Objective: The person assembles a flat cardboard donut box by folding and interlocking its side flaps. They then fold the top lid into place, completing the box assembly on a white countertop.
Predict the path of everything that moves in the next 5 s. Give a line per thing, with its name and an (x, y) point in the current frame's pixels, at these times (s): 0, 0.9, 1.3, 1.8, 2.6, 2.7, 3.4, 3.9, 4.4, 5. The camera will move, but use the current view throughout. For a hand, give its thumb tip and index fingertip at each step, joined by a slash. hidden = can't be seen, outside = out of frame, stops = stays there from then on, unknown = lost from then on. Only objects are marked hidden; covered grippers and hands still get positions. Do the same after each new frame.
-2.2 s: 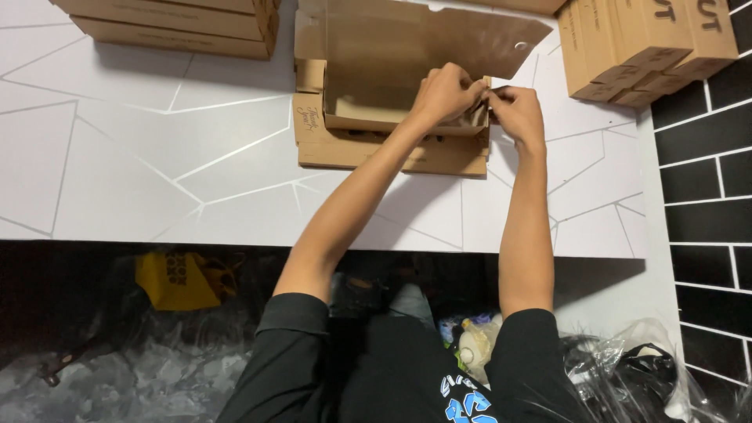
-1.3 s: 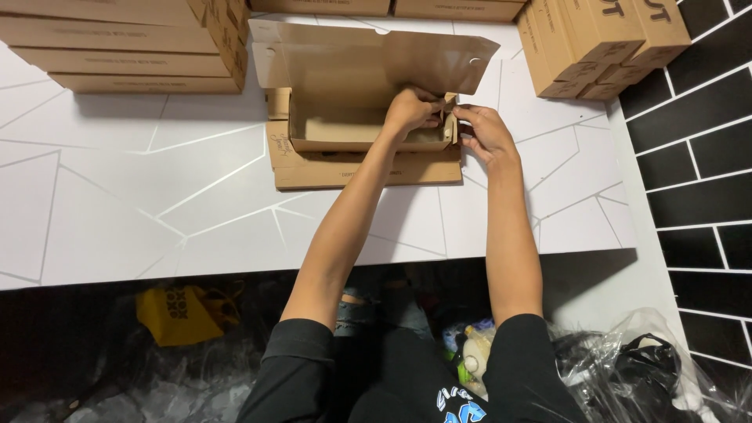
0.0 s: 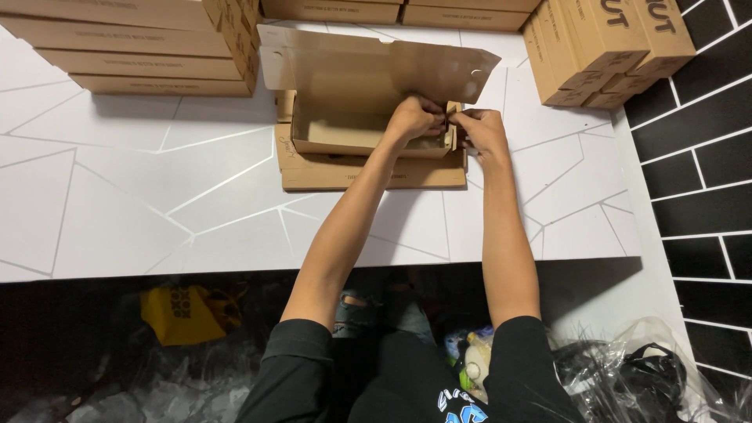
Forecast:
brown cardboard donut box: (376, 100) (374, 105) (406, 92) (407, 121) (375, 84) (376, 83) (378, 97) (376, 96) (376, 102) (375, 105)
left hand: (449, 116)/(443, 112) (466, 137)/(443, 129) (430, 169)/(420, 159) (339, 148)/(369, 138) (359, 162)/(351, 120) (363, 164)/(350, 121) (373, 198)/(346, 135) (370, 194)/(337, 133) (370, 199)/(336, 139) (359, 198)/(336, 141)
right hand: (446, 116)/(448, 121) (450, 133)/(447, 125) (482, 169)/(477, 175) (479, 105)/(466, 60) (393, 129)/(386, 112) (394, 129)/(389, 107) (374, 148)/(383, 133) (379, 142)/(394, 128) (407, 149)/(416, 134) (341, 157)/(346, 140)

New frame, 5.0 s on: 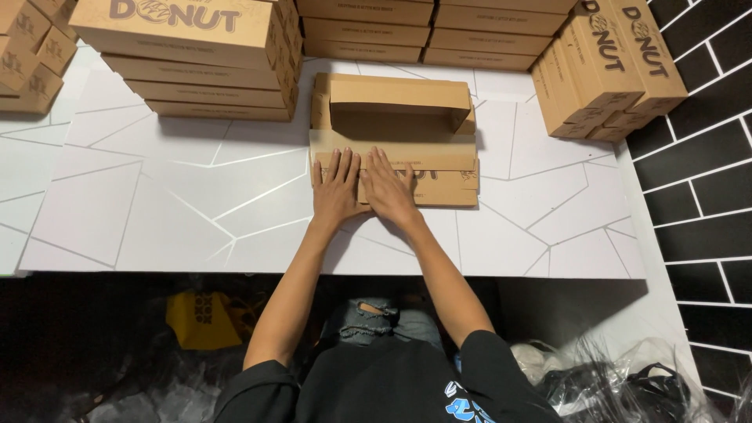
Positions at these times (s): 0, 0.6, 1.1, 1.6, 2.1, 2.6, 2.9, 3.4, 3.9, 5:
right hand: (362, 169)/(367, 155) (409, 170)/(420, 156) (377, 179)/(381, 162) (418, 170)/(427, 154) (382, 175)/(386, 159) (412, 168)/(422, 153) (362, 173)/(367, 157) (446, 166)/(457, 152) (364, 174)/(369, 158) (405, 178)/(409, 161)

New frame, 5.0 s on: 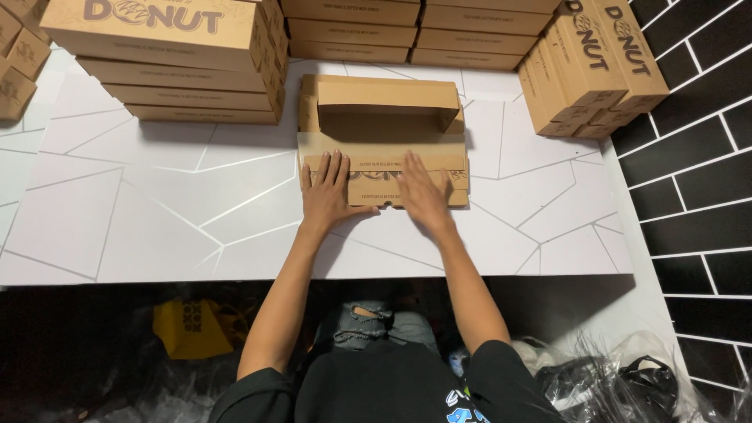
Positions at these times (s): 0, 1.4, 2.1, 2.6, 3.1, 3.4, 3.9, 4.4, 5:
right hand: (399, 175)/(402, 158) (406, 169)/(413, 152) (427, 170)/(435, 154) (355, 173)/(364, 158) (445, 166)/(455, 153) (396, 169)/(405, 154) (402, 175)/(407, 159) (399, 172)/(409, 156) (425, 170)/(433, 155)

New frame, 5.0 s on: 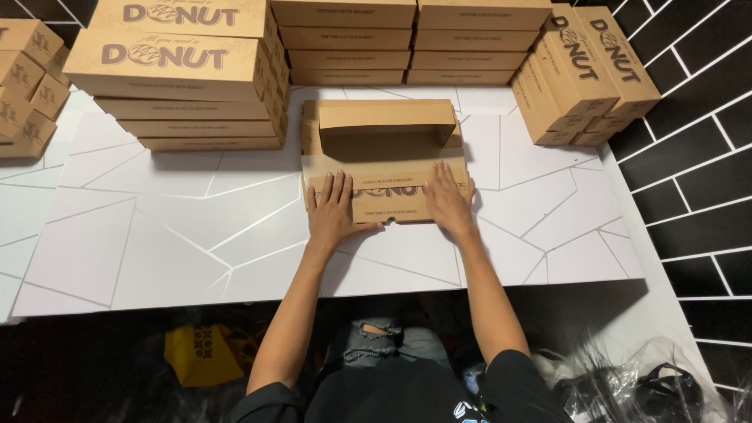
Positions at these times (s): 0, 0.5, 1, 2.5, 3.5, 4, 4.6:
left hand: (384, 230)/(350, 176) (369, 221)/(348, 178) (384, 230)/(350, 177) (362, 216)/(346, 178) (372, 226)/(348, 177) (384, 229)/(350, 177) (381, 229)/(351, 179)
right hand: (426, 180)/(434, 166) (352, 194)/(359, 176) (440, 182)/(449, 167) (347, 197)/(352, 180) (354, 195)/(358, 177) (437, 182)/(447, 168) (378, 193)/(383, 176)

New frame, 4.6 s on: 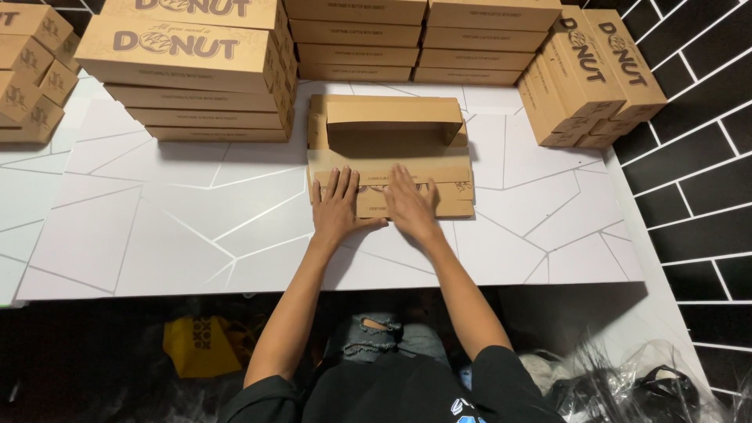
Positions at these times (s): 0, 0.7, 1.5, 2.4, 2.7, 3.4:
right hand: (385, 188)/(389, 171) (364, 186)/(371, 169) (411, 184)/(418, 168) (399, 184)/(407, 168) (366, 189)/(370, 173) (388, 184)/(395, 168)

